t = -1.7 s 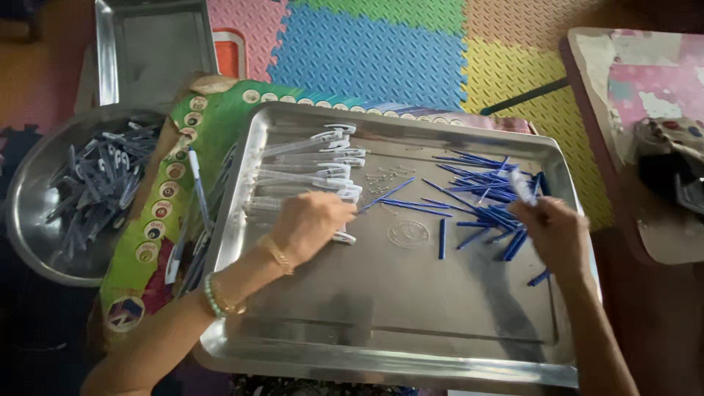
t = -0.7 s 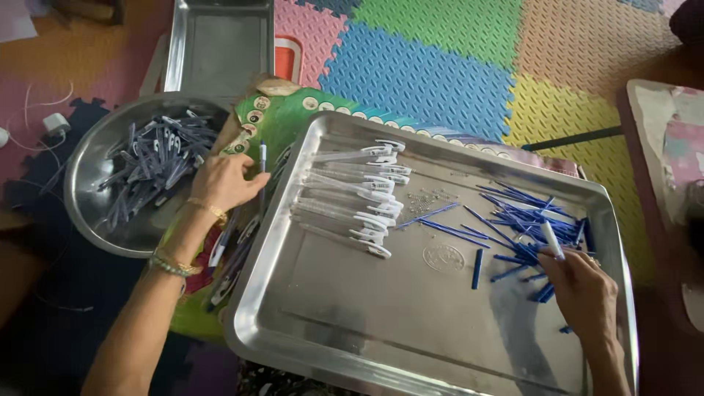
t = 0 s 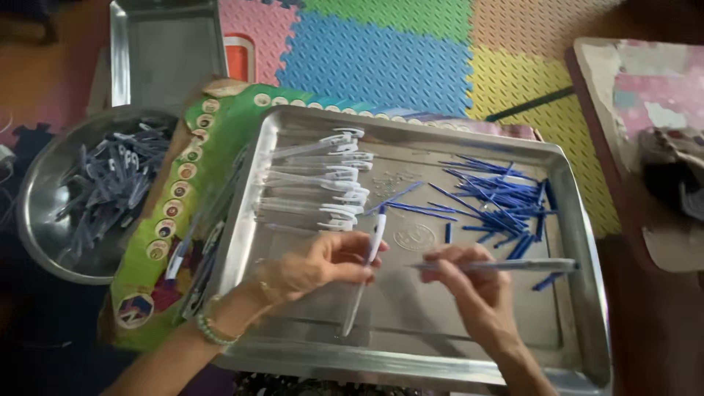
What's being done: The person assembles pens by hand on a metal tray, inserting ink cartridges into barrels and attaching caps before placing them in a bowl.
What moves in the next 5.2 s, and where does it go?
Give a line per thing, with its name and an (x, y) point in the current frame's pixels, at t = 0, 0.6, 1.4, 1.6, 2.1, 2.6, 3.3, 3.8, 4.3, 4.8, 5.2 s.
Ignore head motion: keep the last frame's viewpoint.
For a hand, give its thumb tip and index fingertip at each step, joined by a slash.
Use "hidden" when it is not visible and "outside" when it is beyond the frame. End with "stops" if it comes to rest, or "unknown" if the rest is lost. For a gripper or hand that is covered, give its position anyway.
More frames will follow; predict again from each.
clear pen with white clip and blue button: (500, 265) (478, 270) (507, 267) (459, 231) (564, 205) (478, 208) (493, 202) (501, 188) (495, 185) (395, 190) (469, 170)
clear pen barrel with white clip: (365, 273) (382, 274) (379, 277) (378, 286) (366, 255) (382, 246) (424, 210) (389, 202) (342, 245) (308, 243) (306, 241)
thin blue ink refill: (394, 197) (394, 197) (394, 197) (394, 197) (394, 197) (394, 197) (394, 197) (394, 197) (394, 197) (386, 202) (493, 175)
left hand: (368, 272)/(384, 250) (388, 279)/(408, 259) (390, 282)/(405, 263) (392, 292)/(409, 273) (368, 259)/(381, 244) (384, 252)/(398, 239) (426, 213)/(432, 216) (400, 199)/(402, 201) (357, 249)/(372, 237) (297, 239)/(306, 232) (210, 232)/(207, 212)
right hand: (443, 263)/(439, 262) (419, 266)/(426, 259) (444, 250)/(432, 247) (424, 252)/(422, 253) (545, 203)/(543, 220) (495, 219)/(487, 214) (504, 217)/(504, 213) (510, 206)/(513, 198) (502, 198)/(503, 189) (410, 194)/(405, 188) (482, 191)/(483, 183)

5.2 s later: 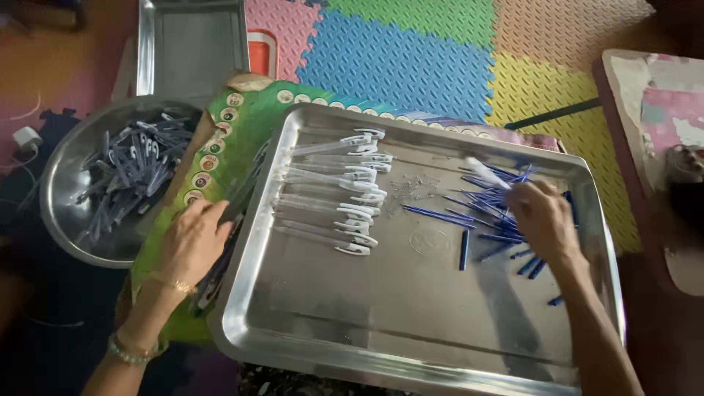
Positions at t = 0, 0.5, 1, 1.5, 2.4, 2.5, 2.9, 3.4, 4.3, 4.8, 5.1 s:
clear pen with white clip and blue button: (492, 178) (591, 232) (484, 220) (475, 233) (502, 321) (504, 331) (479, 364) (542, 217) (469, 221) (514, 205) (501, 210)
clear pen barrel with white clip: (207, 223) (204, 212) (383, 273) (397, 299) (397, 297) (395, 296) (388, 292) (383, 289) (397, 243) (343, 203) (339, 199)
left hand: (230, 224)/(228, 204) (220, 195)/(212, 188) (371, 290)/(367, 275) (410, 305)/(429, 285) (411, 312)/(413, 286) (408, 307)/(409, 284) (405, 293)/(401, 282) (398, 293)/(404, 280) (414, 240)/(411, 244) (350, 215)/(356, 207) (359, 202)/(367, 186)
right hand: (504, 199)/(505, 192) (551, 255)/(533, 268) (451, 251)/(424, 242) (453, 255)/(429, 253) (425, 302)/(436, 295) (420, 300)/(427, 299) (424, 305)/(409, 288) (517, 241)/(511, 246) (445, 239)/(426, 246) (487, 223)/(483, 227) (481, 225)/(478, 226)

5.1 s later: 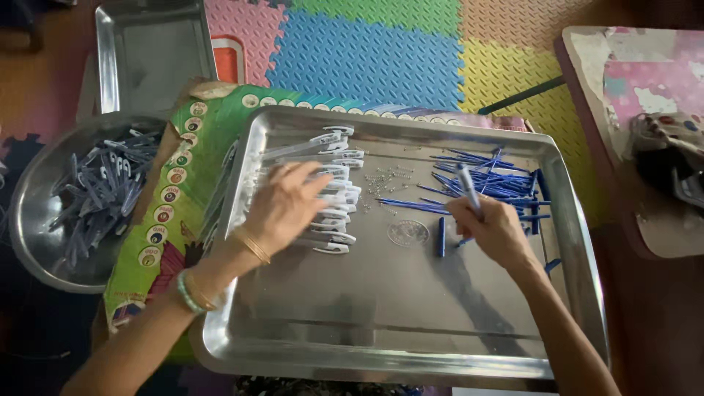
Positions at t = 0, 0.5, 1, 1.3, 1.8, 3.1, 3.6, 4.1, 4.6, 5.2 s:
clear pen with white clip and blue button: (470, 192) (491, 177) (523, 181) (515, 181) (504, 186) (473, 243) (470, 242) (467, 290) (525, 168) (439, 188)
clear pen barrel with white clip: hidden hidden hidden (206, 215) (177, 165) (369, 239) (375, 242) (375, 238) (372, 252) (390, 216)
left hand: (329, 199)/(335, 183) (376, 211)/(372, 207) (210, 206)/(201, 181) (215, 220)/(208, 203) (172, 207)/(170, 206) (382, 243)/(390, 222) (388, 244)/(391, 225) (385, 241)/(390, 225) (383, 255)/(391, 244) (404, 207)/(401, 212)
right hand: (451, 209)/(449, 211) (478, 193)/(481, 197) (509, 185)/(502, 179) (495, 190)/(487, 189) (472, 201)/(455, 205) (402, 238)/(407, 226) (396, 232)/(401, 228) (401, 233)/(397, 232) (485, 177)/(467, 202) (416, 208)/(400, 206)

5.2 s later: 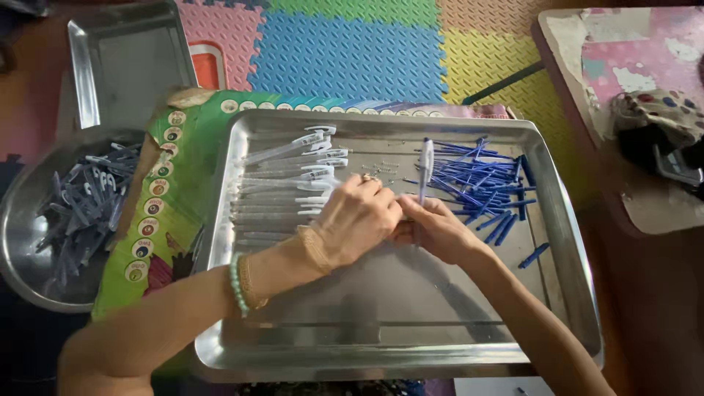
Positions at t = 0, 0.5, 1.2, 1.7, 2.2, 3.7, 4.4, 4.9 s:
clear pen with white clip and blue button: (425, 181) (461, 180) (461, 190) (490, 187) (513, 191) (385, 186) (455, 231) (447, 237)
clear pen barrel with white clip: (368, 215) (315, 171) (344, 176) (290, 241) (266, 270) stops
clear pen barrel with white clip: hidden hidden hidden hidden hidden (341, 285) (354, 257) (359, 257)
left hand: (389, 203)/(387, 208) (316, 177)/(322, 177) (363, 174)/(360, 178) (295, 255)/(303, 236) (194, 251)/(189, 227) (350, 278)/(360, 261) (363, 262)/(370, 241) (370, 260)/(372, 238)
right hand: (403, 203)/(387, 202) (432, 205)/(430, 205) (467, 197)/(462, 187) (481, 200)/(485, 210) (505, 202)/(507, 187) (368, 216)/(353, 218) (377, 248)/(386, 238) (371, 241)/(379, 234)

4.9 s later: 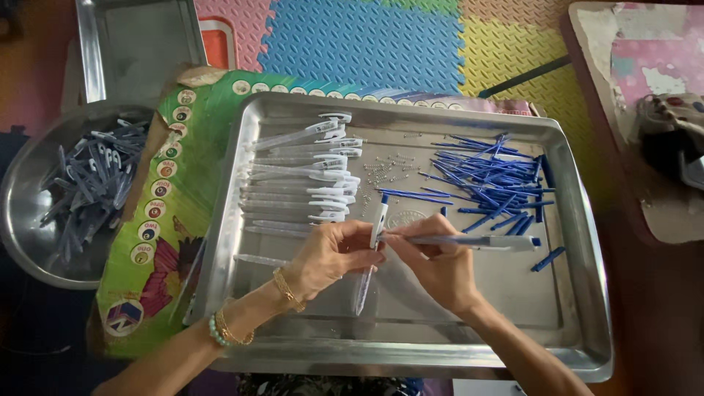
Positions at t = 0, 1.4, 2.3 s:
clear pen with white clip and blue button: (468, 241) (547, 173) (464, 194)
clear pen barrel with white clip: (372, 255) (350, 264) (339, 174)
left hand: (383, 259)/(386, 237) (365, 264)/(378, 243) (351, 185)/(354, 187)
right hand: (387, 240)/(396, 234) (523, 182)/(520, 193) (454, 188)/(449, 188)

